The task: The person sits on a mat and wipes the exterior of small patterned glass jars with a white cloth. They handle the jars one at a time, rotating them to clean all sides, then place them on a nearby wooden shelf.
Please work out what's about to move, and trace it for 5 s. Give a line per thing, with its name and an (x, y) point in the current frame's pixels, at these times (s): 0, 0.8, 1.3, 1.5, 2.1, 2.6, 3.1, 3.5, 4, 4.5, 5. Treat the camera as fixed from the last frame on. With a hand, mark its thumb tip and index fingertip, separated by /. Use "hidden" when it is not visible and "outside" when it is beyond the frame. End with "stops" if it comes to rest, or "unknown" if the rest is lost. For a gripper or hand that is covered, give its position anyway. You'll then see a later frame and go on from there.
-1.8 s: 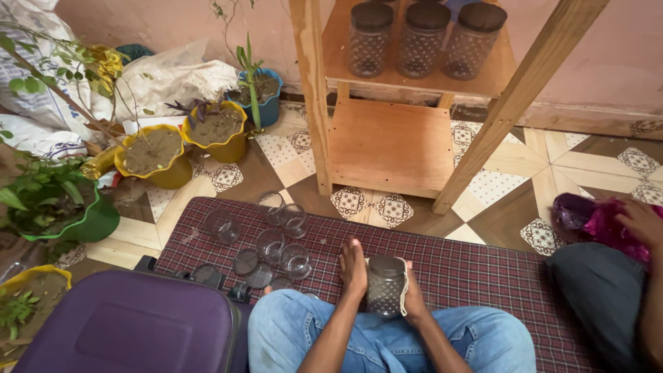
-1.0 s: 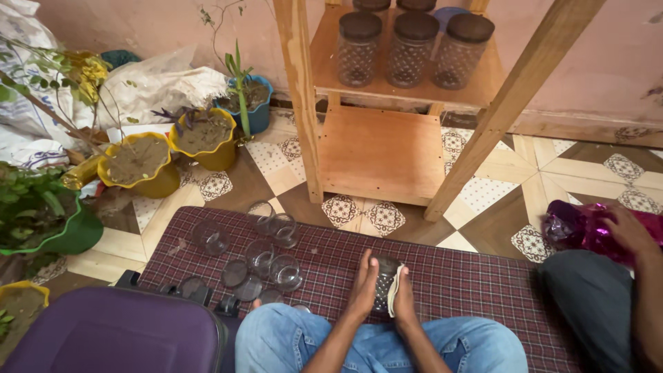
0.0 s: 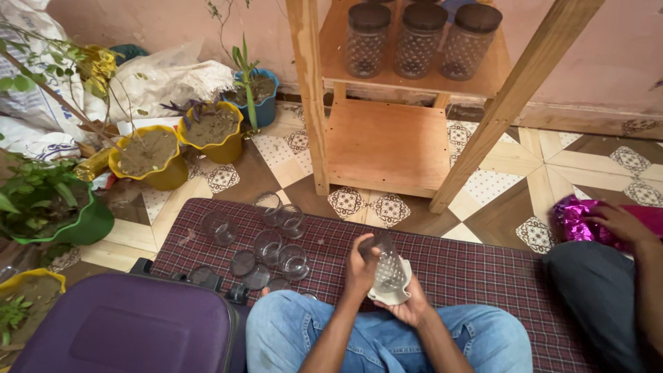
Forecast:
small patterned glass jar with brown lid: (385, 267) (363, 228) (355, 151) (356, 150) (350, 159) stops
folded white cloth: (395, 290) (388, 278) (380, 275) (379, 275) (376, 285) (378, 300) stops
round dark brown jar lid: (257, 276) (257, 276) (257, 276) (257, 276) (257, 276) hidden hidden hidden hidden hidden (298, 281)
left hand: (379, 252)/(371, 237) (384, 231)/(349, 206) (368, 154)/(346, 130) (365, 153)/(345, 130) (349, 197)/(344, 185) (258, 293)/(255, 291) (281, 289)/(263, 283) (271, 296)/(266, 283) (272, 290)/(266, 282) (259, 297)/(255, 286) (297, 274)/(296, 268)
right hand: (402, 263)/(377, 269) (398, 264)/(385, 267) (380, 264)/(374, 267) (379, 265)/(374, 269) (377, 273)/(372, 276) (377, 285)/(380, 283) stops

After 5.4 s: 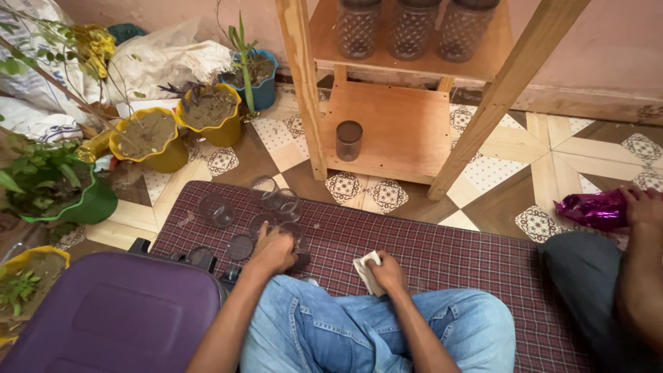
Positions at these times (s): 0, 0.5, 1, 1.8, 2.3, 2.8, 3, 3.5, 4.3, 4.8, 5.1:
small patterned glass jar: (295, 247) (352, 226) (374, 245) (366, 248) (366, 249) (368, 253) (370, 255) (367, 254) stops
round dark brown jar lid: (297, 261) (361, 241) (353, 237) (346, 234) (348, 232) stops
left hand: (295, 258)/(290, 248) (351, 235)/(351, 230) (348, 228)/(349, 225) (356, 222)/(346, 219) (357, 225)/(349, 222) (364, 234)/(356, 222) (368, 239)/(361, 223) (359, 227)/(355, 214) (367, 240)/(355, 216) (365, 235)/(361, 219) (361, 227)/(362, 217)
right hand: (368, 260)/(374, 257) (391, 234)/(376, 227) (379, 248)/(377, 231) (365, 259)/(375, 234) (373, 252)/(373, 238) (391, 243)/(358, 257) (391, 243)/(357, 264) (390, 243)/(357, 252) (356, 263)/(374, 233) (352, 270)/(374, 241) (354, 268)/(374, 240)

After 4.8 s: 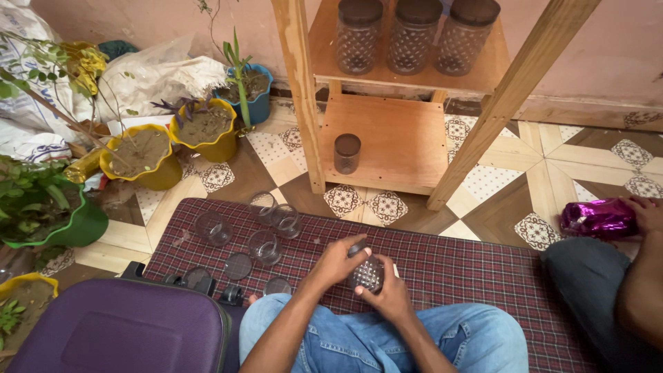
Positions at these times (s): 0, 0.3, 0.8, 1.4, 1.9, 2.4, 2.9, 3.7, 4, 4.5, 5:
small patterned glass jar: (366, 270) (367, 269) (366, 272) (368, 262) (368, 269) (371, 274) (377, 266) (382, 267) (381, 266) (380, 257) (379, 257)
round dark brown jar lid: (356, 249) (355, 250) (358, 250) (351, 246) (353, 247) (355, 249) (357, 250) (368, 251) (369, 249) (365, 245) (373, 239)
left hand: (369, 251)/(364, 234) (365, 244)/(365, 233) (365, 246)/(370, 234) (359, 238)/(355, 235) (355, 243)/(354, 246) (357, 244)/(352, 245) (349, 228)/(354, 233) (377, 252)/(373, 238) (378, 259)/(372, 236) (378, 254)/(366, 228) (375, 249)/(369, 227)
right hand: (356, 287)/(378, 256) (358, 285)/(378, 255) (374, 275)/(370, 259) (381, 263)/(379, 250) (361, 279)/(383, 252) (375, 271)/(381, 259) (399, 257)/(389, 252) (400, 256)/(381, 259) (403, 255)/(378, 265) (401, 253)/(383, 252) (401, 255)/(369, 267)

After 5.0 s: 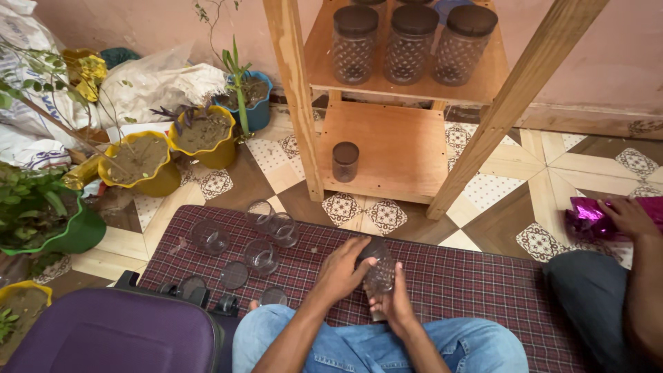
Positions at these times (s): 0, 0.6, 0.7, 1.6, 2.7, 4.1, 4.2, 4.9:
folded white cloth: (377, 313) (377, 313) (377, 313) (377, 313) (372, 295) (389, 276) (390, 275) (380, 278)
small patterned glass jar: (378, 268) (368, 265) (370, 267) (376, 280) (357, 249) (376, 276) (376, 274) (365, 269)
round dark brown jar lid: (371, 250) (357, 246) (361, 248) (374, 267) (346, 240) (374, 255) (373, 254) (364, 247)
left hand: (373, 260)/(367, 237) (347, 236)/(355, 241) (350, 239)/(357, 245) (379, 275)/(373, 250) (359, 245)/(345, 225) (384, 292)/(367, 240) (379, 272)/(363, 237) (368, 273)/(356, 240)
right hand: (400, 265)/(369, 278) (390, 277)/(374, 254) (387, 281)/(378, 251) (379, 277)/(379, 254) (371, 312)/(382, 279) (401, 264)/(379, 261) (400, 264)/(380, 258) (395, 265)/(387, 249)

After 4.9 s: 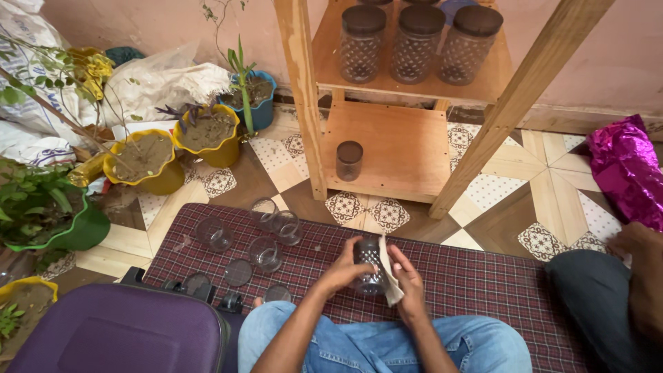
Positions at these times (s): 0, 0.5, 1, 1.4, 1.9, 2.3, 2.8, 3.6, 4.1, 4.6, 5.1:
folded white cloth: (390, 271) (384, 268) (378, 268) (387, 271) (388, 270) (378, 270) (384, 273) (392, 282) (395, 283) stops
small patterned glass jar: (370, 266) (371, 272) (367, 272) (370, 271) (372, 268) (367, 265) (371, 261) (380, 273) (382, 278) (379, 282) (377, 283)
round dark brown jar lid: (369, 245) (370, 250) (366, 249) (372, 249) (374, 247) (365, 244) (373, 241) (386, 255) (388, 260) stops
left hand: (372, 270)/(360, 238) (378, 266)/(362, 243) (368, 252)/(362, 243) (370, 251)/(364, 240) (369, 250)/(364, 239) (365, 246)/(355, 234) (369, 248)/(357, 234) (389, 274)/(366, 241) (389, 277)/(373, 247) (368, 250)/(358, 245) (363, 249)/(363, 241)
right hand: (399, 262)/(392, 247) (389, 268)/(388, 246) (382, 271)/(384, 246) (391, 266)/(393, 245) (392, 267)/(392, 246) (380, 272)/(387, 246) (389, 270)/(392, 248) (408, 266)/(386, 261) (411, 266)/(390, 260) (409, 266)/(385, 259) (404, 269)/(382, 263)

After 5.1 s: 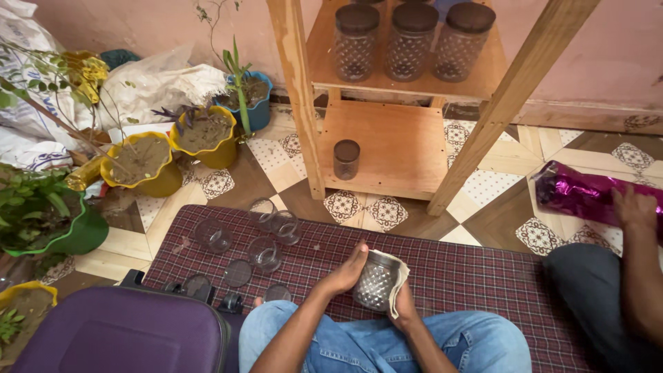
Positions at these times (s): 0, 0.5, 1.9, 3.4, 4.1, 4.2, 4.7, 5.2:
folded white cloth: (399, 284) (394, 285) (390, 288) (386, 285) (386, 288) stops
left hand: (362, 249)/(362, 241) (365, 249)/(359, 244) (359, 243)/(372, 257) (365, 250)/(369, 251) (361, 246)/(360, 249) (362, 247)/(358, 252) (360, 245)/(372, 256) (355, 243)/(365, 243)

